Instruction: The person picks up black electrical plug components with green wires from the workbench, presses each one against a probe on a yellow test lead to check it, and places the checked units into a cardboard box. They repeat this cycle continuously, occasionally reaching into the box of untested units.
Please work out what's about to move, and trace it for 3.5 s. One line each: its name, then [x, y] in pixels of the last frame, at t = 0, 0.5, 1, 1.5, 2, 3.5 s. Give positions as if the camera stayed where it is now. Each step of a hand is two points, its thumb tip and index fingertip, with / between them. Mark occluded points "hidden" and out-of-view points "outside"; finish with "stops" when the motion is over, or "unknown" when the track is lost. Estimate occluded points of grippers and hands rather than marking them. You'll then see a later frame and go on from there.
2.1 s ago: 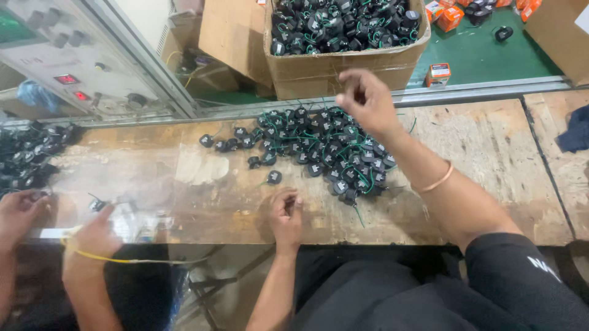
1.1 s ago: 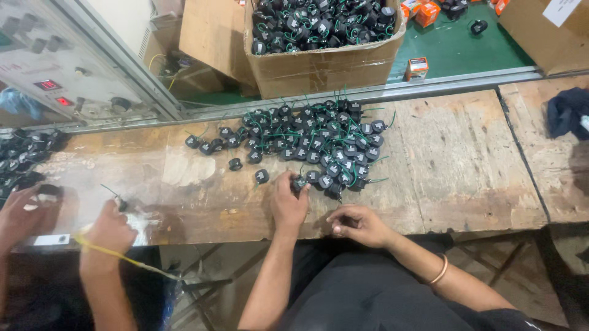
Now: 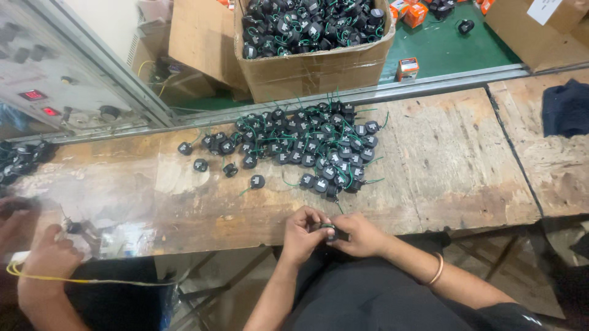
black plug with green wire: [328, 232] [329, 228] [337, 224] hidden hidden hidden
black plug with green wire: [307, 181] [307, 181] [266, 212] [311, 231] [288, 231] [260, 237]
black plug with green wire: [320, 185] [320, 185] [320, 185] [320, 185] [320, 185] [210, 231]
left hand: [333, 231]/[322, 221] [293, 197]/[281, 174] [256, 207]/[250, 196] [292, 230]/[289, 224] [195, 217]/[203, 202] [207, 232]/[202, 228]
right hand: [330, 241]/[333, 232] [324, 236]/[316, 219] [330, 235]/[322, 217] [308, 244]/[304, 229] [279, 244]/[276, 227] [250, 251]/[248, 226]

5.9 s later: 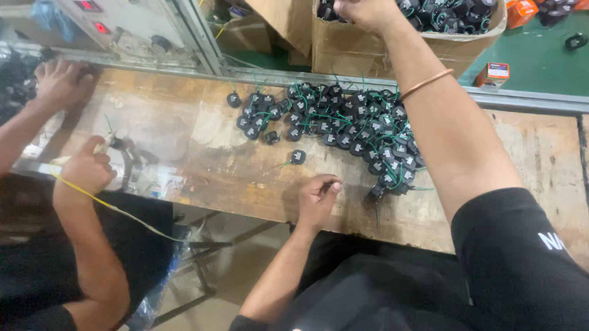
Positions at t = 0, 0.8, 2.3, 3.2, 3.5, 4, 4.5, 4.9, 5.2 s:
black plug with green wire: [297, 157] [297, 157] [372, 228] [385, 179] hidden hidden hidden hidden hidden
black plug with green wire: [376, 192] [376, 192] [376, 192] [359, 190] [350, 180] [404, 236] [396, 233] [432, 147] hidden
left hand: [338, 184]/[339, 180] [318, 169]/[286, 150] [374, 191]/[372, 179] [367, 186]/[368, 172] [358, 180]/[359, 170] [413, 221]/[425, 214] [406, 228]/[393, 221] [368, 170]/[356, 152] [369, 173]/[355, 135]
right hand: [329, 8]/outside [380, 239]/[371, 232] [380, 243]/[380, 224] [380, 184]/[374, 169] [395, 233]/[392, 207] [391, 245]/[391, 225] [387, 241]/[391, 226] [423, 163]/[422, 144] [470, 35]/outside

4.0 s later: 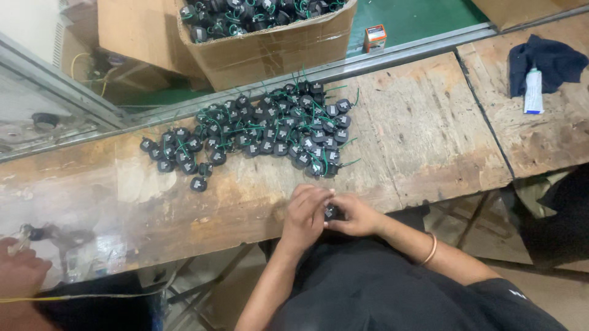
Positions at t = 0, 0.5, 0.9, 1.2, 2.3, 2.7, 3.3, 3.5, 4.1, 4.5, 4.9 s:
black plug with green wire: [330, 212] [327, 212] [316, 134] hidden hidden hidden hidden hidden hidden hidden hidden
black plug with green wire: hidden hidden hidden hidden [321, 210] [315, 210] [317, 202] [301, 118] hidden hidden hidden
left hand: [324, 200]/[328, 191] [327, 206]/[315, 205] [282, 169]/[266, 159] [286, 171]/[259, 145] [310, 193]/[290, 175] [314, 205]/[299, 187] [263, 178]/[254, 172] [275, 181]/[258, 168] [291, 188]/[269, 157] [286, 181]/[275, 161] [276, 172]/[266, 158]
right hand: [327, 224]/[321, 206] [324, 221]/[322, 207] [312, 150]/[303, 136] [304, 35]/outside [319, 219]/[311, 193] [320, 218]/[314, 200] [316, 211]/[306, 195] [300, 137]/[294, 112] [362, 47]/[367, 31] [358, 48]/[354, 25] outside

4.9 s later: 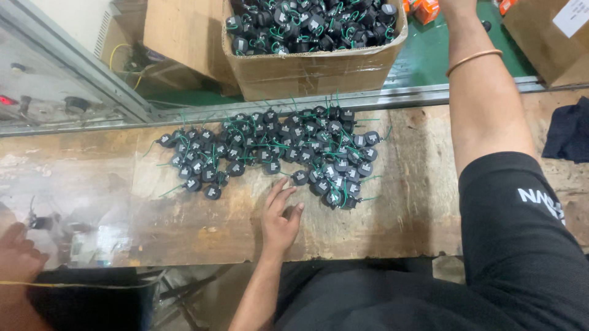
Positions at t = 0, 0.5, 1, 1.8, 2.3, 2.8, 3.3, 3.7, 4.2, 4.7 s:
black plug with green wire: [300, 177] [300, 177] [300, 177] [300, 177] [300, 177] [300, 177] [322, 234] [329, 244] [319, 246] [320, 248]
left hand: [302, 205]/[295, 189] [297, 197]/[292, 185] [286, 189]/[282, 178] [285, 186]/[281, 178] [282, 190]/[278, 182] [285, 196]/[269, 171] [302, 232]/[300, 213] [318, 263]/[320, 247] [307, 254]/[314, 247] [306, 252]/[298, 247]
right hand: [406, 17]/[410, 2] [380, 37]/[380, 29] outside outside unknown

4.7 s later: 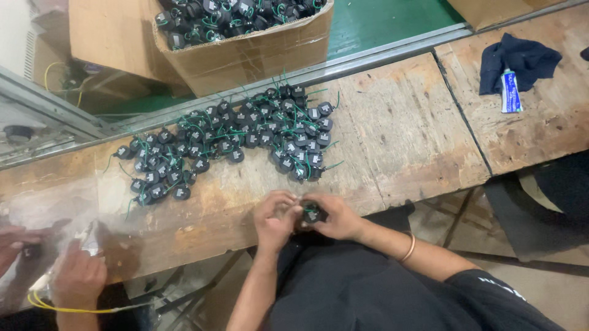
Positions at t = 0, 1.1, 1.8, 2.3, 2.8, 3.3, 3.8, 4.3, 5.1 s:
black plug with green wire: [312, 213] [379, 208] [568, 139] [391, 25] hidden hidden hidden hidden hidden
open cardboard box with frayed edges: [502, 11] [502, 11] [502, 11] [367, 29] [396, 11] [416, 68] [424, 84] [413, 75] [434, 81]
left hand: [296, 205]/[289, 202] [275, 186]/[266, 176] [273, 189]/[266, 182] [273, 187]/[266, 181] [272, 179]/[265, 173] [268, 184]/[263, 179] [268, 185]/[263, 182] [271, 180]/[266, 176] [271, 176]/[266, 172]
right hand: [308, 221]/[304, 196] [365, 210]/[364, 204] [494, 159]/[530, 139] [374, 34]/[387, 27] [401, 9]/outside [404, 140]/[410, 133] [406, 164]/[404, 148] [495, 95]/[497, 72] [526, 96]/[523, 80]

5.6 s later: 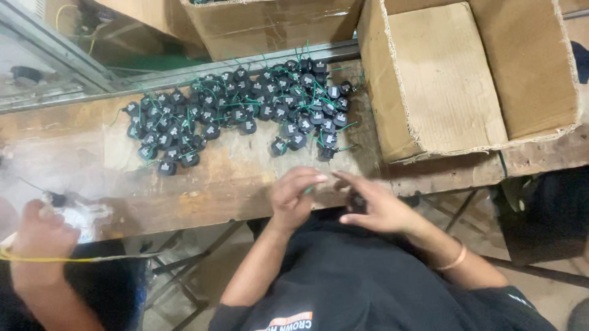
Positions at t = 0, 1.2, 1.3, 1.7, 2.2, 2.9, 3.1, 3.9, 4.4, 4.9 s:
black plug with green wire: [306, 190] [436, 144] [435, 86] [428, 28] stops
black plug with green wire: [279, 146] [279, 146] [270, 154] [305, 196] [302, 205] [416, 72] stops
black plug with green wire: [297, 141] [297, 141] [297, 141] [297, 141] [297, 141] [256, 155] [297, 185] [310, 192] [318, 187] [323, 178]
black plug with green wire: hidden hidden hidden hidden hidden hidden hidden hidden [268, 119] [255, 152]
left hand: [311, 184]/[319, 176] [265, 156]/[251, 131] [272, 160]/[263, 134] [295, 181]/[301, 176] [294, 194]/[283, 194] [253, 165]/[248, 159] [293, 166]/[291, 159] [282, 139]/[272, 126] [268, 137]/[274, 128] [258, 143]/[259, 137]
right hand: [347, 221]/[341, 175] [396, 134]/[410, 118] [404, 115]/[431, 80] [297, 212]/[292, 190] [296, 216]/[292, 203] [306, 196]/[306, 157] [303, 201]/[297, 176] [298, 200]/[304, 185] [308, 194]/[303, 176] [314, 186]/[314, 160]

